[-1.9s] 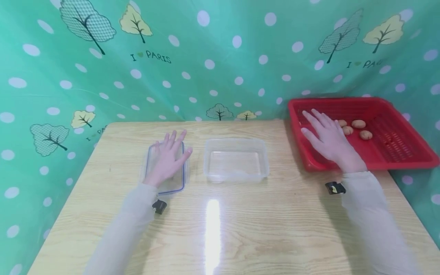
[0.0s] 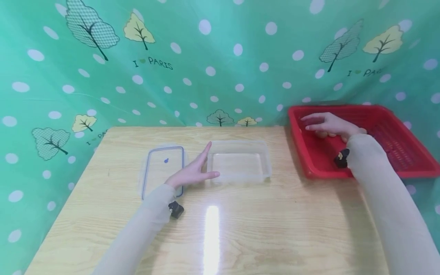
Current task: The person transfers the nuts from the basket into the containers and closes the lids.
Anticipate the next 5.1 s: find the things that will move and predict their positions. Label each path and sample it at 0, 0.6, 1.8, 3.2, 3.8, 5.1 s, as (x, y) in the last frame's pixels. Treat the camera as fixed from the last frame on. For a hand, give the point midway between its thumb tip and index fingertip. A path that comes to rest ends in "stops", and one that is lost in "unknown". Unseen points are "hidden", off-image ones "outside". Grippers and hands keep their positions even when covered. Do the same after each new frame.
walnut: hidden hidden (306, 130) (307, 124) (291, 123) (255, 138)
right hand: (304, 125) (299, 127) (306, 132) (308, 124) (290, 122) (253, 137)

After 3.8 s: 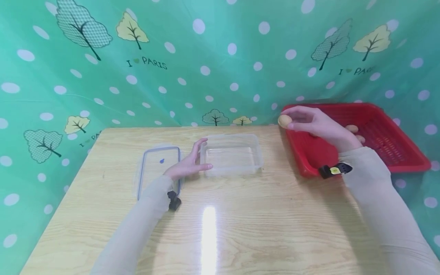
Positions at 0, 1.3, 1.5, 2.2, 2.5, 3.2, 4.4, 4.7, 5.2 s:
walnut: (285, 121) (250, 136) (247, 136) (229, 142) (223, 145) (211, 150) stops
right hand: (284, 120) (248, 135) (244, 135) (226, 142) (219, 145) (207, 150) (208, 150) (211, 149) (215, 148)

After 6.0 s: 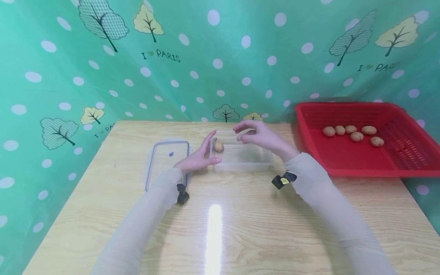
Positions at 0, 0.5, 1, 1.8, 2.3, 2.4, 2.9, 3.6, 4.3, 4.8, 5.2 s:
right hand: (233, 134) (246, 130) (259, 128) (287, 122) (303, 117) (306, 117) (318, 114) (324, 114) (327, 118) (331, 121) (330, 125)

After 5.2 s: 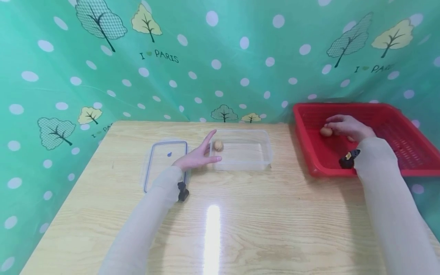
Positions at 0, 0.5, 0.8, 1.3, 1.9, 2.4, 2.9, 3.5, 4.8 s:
walnut: (326, 131) (320, 132) (317, 134) (310, 134) (310, 134) (308, 129) (309, 123) (311, 118) (285, 118)
right hand: (327, 125) (319, 131) (315, 133) (310, 134) (306, 136) (309, 129) (310, 123) (315, 119) (284, 115)

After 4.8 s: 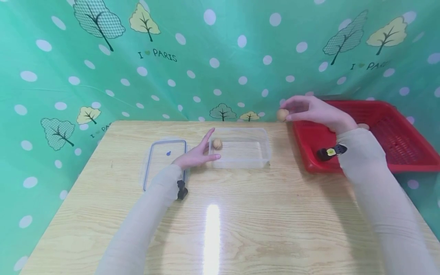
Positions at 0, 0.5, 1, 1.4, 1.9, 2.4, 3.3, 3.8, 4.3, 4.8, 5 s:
walnut: (283, 115) (270, 118) (258, 120) (250, 128) (240, 134) (233, 137) (227, 144) stops
right hand: (282, 112) (269, 117) (257, 119) (249, 125) (239, 133) (231, 135) (224, 142) (226, 142) stops

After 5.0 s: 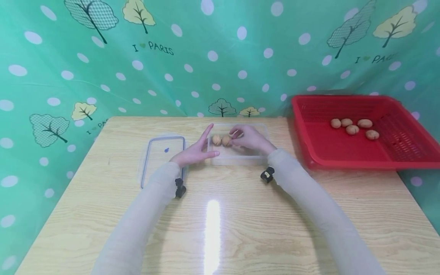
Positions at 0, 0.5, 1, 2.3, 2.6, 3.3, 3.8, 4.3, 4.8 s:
right hand: (228, 139) (232, 137) (235, 138) (271, 115) (284, 111) (305, 104) (319, 102) (325, 106) (332, 111)

